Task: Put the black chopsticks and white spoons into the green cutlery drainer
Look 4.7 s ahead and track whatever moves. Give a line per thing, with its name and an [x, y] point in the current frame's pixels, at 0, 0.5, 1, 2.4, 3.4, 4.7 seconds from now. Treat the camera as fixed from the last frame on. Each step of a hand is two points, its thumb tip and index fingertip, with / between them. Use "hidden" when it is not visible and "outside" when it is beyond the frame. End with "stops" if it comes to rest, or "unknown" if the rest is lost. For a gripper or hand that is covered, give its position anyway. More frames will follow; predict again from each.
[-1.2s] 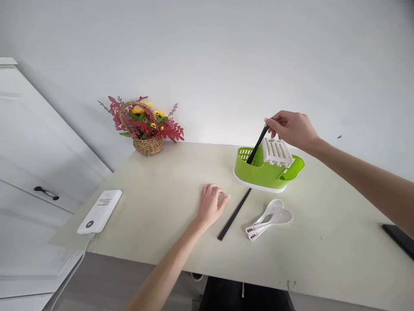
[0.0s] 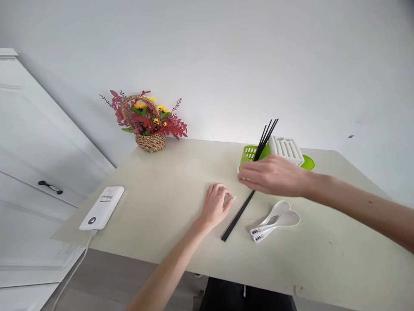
bunch of black chopsticks: [239, 215] [239, 215] [238, 217] [247, 189] [247, 170] [275, 126]
left hand: [233, 198]/[231, 197] [232, 198]/[232, 197] [232, 199]/[232, 197] [240, 198]/[239, 209] [234, 194]/[241, 193] [230, 196]/[232, 196]
right hand: [242, 179]/[247, 184] [261, 194]/[254, 196] [261, 191]/[257, 196] [257, 184]/[260, 184] [237, 174]/[239, 185] [290, 101]/[282, 116]

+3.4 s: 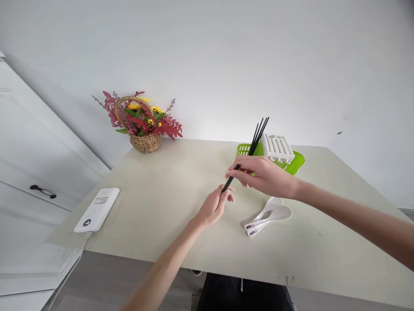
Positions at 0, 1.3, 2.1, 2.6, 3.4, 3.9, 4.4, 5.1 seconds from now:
bunch of black chopsticks: [238, 168] [262, 124] [252, 143] hidden hidden hidden hidden hidden
white soup spoon: [269, 219] [269, 219] [269, 219] [269, 219] [269, 219] [272, 220] [276, 224] hidden
left hand: [228, 191]/[235, 191] [224, 194]/[227, 194] [227, 196]/[229, 195] [227, 197]/[230, 196] [228, 198]/[231, 198] stops
right hand: [227, 171]/[231, 182] [277, 100]/[270, 115] [250, 128]/[254, 130] [261, 145]/[255, 141] [281, 207]/[307, 213] [285, 215]/[298, 228] [289, 217]/[300, 230] unknown

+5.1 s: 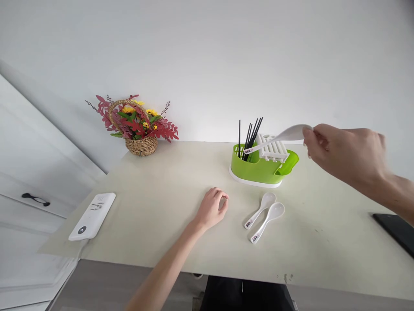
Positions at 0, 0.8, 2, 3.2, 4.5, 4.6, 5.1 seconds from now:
white soup spoon: hidden [240, 149] [231, 145] [238, 142] stops
white soup spoon: [268, 221] [268, 221] [268, 221] [268, 221] [264, 213] [265, 205] [269, 132]

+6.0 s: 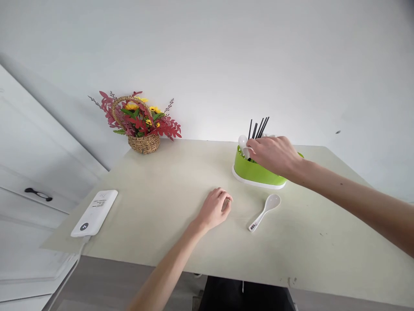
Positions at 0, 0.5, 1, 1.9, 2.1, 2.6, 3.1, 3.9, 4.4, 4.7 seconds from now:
white soup spoon: [265, 211] [265, 211] [265, 211] [265, 210] [259, 211] [273, 150] [260, 144] [250, 156] [293, 145] [293, 145]
right hand: [255, 148]/[254, 150] [244, 153]/[243, 150] [255, 155]/[250, 154] [273, 197]/[272, 201] [268, 196]/[268, 204] [301, 138]/[294, 135] [276, 135]/[270, 134] [258, 152]/[253, 154] [256, 159]/[250, 154] [262, 163]/[260, 143]

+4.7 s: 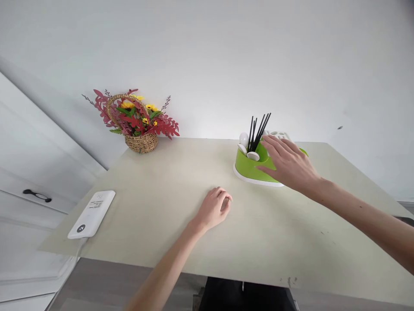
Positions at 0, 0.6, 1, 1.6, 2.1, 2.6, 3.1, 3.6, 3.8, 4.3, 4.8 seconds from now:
green cutlery drainer: [265, 165] [300, 155] [308, 155] stops
left hand: [227, 202]/[232, 203] [228, 202]/[232, 203] [228, 202]/[232, 203] [228, 200]/[232, 201] [228, 195]/[230, 197] [227, 187]/[228, 188] [229, 178]/[230, 178] stops
right hand: [262, 162]/[259, 141] [307, 157]/[305, 137] [315, 159]/[313, 140] [274, 189]/[266, 186] [275, 181]/[271, 180] stops

